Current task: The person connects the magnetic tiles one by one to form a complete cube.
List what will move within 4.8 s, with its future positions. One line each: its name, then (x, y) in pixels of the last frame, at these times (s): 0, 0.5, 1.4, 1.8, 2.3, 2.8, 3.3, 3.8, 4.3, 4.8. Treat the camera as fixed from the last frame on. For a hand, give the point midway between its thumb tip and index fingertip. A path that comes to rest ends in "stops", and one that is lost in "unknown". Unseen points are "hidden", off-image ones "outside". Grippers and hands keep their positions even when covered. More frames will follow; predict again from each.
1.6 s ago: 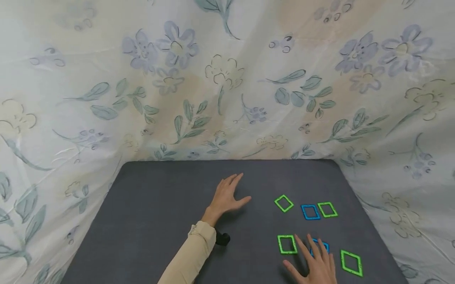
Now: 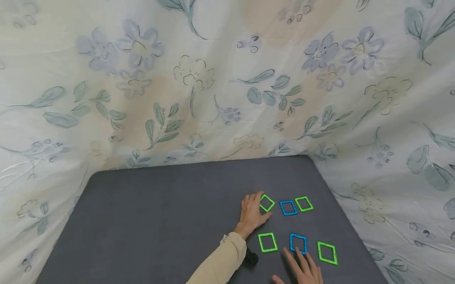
green square magnetic tile: (267, 203) (250, 204) (208, 226) stops
green square magnetic tile: (268, 242) (268, 242) (268, 242) (268, 242) (268, 242) (267, 242) (268, 242) (264, 239) (244, 222) (226, 218)
left hand: (269, 203) (251, 203) (208, 226) stops
right hand: (280, 262) (276, 261) (271, 246) (268, 241) (263, 242) (264, 245) (264, 246) (260, 239) (243, 223) (225, 219)

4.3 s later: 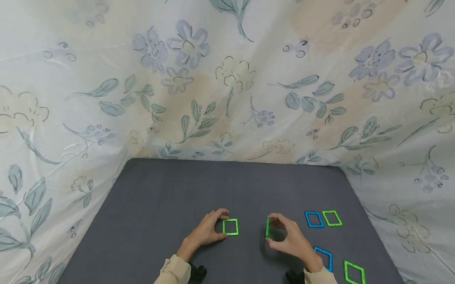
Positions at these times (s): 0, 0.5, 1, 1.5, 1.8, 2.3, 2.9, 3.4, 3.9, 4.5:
green square magnetic tile: (230, 227) (230, 227) (231, 227) (230, 227) (231, 227) (231, 227) (230, 229) (231, 229) (230, 232) (230, 237)
green square magnetic tile: (268, 228) (249, 221) (241, 223) (239, 223) (239, 223) (239, 223) (238, 225) (238, 225) (238, 226) (233, 224)
left hand: (231, 225) (231, 225) (231, 225) (231, 226) (231, 226) (232, 226) (238, 221) (240, 226) (236, 228) (229, 230)
right hand: (267, 229) (249, 222) (241, 223) (239, 224) (239, 223) (238, 224) (238, 225) (238, 226) (238, 226) (264, 224)

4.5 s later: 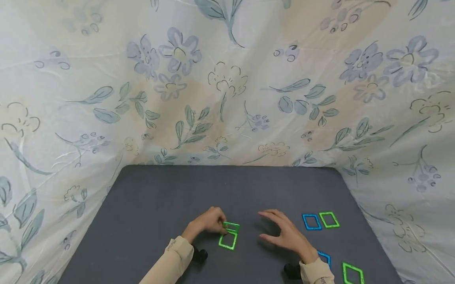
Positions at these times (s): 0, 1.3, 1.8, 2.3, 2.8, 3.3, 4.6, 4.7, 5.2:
blue square magnetic tile: (323, 260) (321, 262) (321, 260) (315, 251) (284, 235) (249, 232) (235, 237) stops
right hand: (261, 226) (320, 264) (319, 262) (314, 250) (284, 235) (250, 232) (233, 236) stops

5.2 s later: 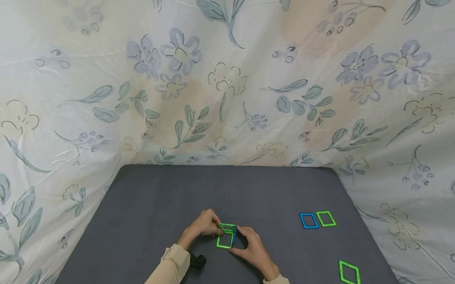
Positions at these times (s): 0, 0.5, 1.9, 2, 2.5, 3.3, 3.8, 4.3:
green square magnetic tile: (227, 228) (227, 228) (223, 232) (222, 233) (222, 241) stops
left hand: (223, 235) (228, 226) (235, 228) (234, 227) (227, 228) stops
right hand: (232, 239) (231, 240) (236, 238) (241, 236) (276, 236) (332, 257) (342, 265) unknown

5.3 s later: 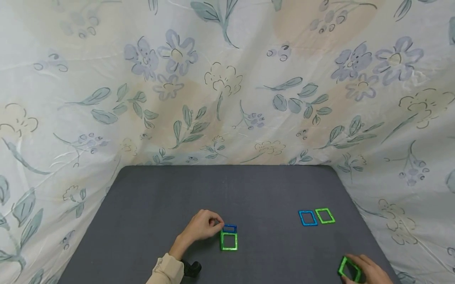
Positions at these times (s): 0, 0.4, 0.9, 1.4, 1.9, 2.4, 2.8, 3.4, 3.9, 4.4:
green square magnetic tile: (350, 270) (345, 267) (303, 247) (266, 233) (246, 233) (240, 234) (237, 237) stops
right hand: (345, 269) (341, 266) (303, 247) (267, 235) (247, 234) (241, 235) (237, 237) (235, 241) stops

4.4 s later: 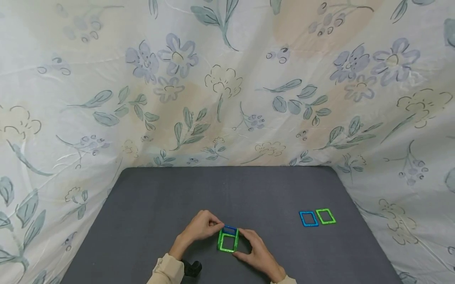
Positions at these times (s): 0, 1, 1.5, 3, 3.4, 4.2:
green square magnetic tile: (220, 239) (221, 240) (221, 240) (229, 245) stops
green square magnetic tile: (236, 240) (237, 240) (237, 241) (239, 231) stops
left hand: (226, 227) (234, 227) (234, 231) (235, 231) (233, 232) (231, 233)

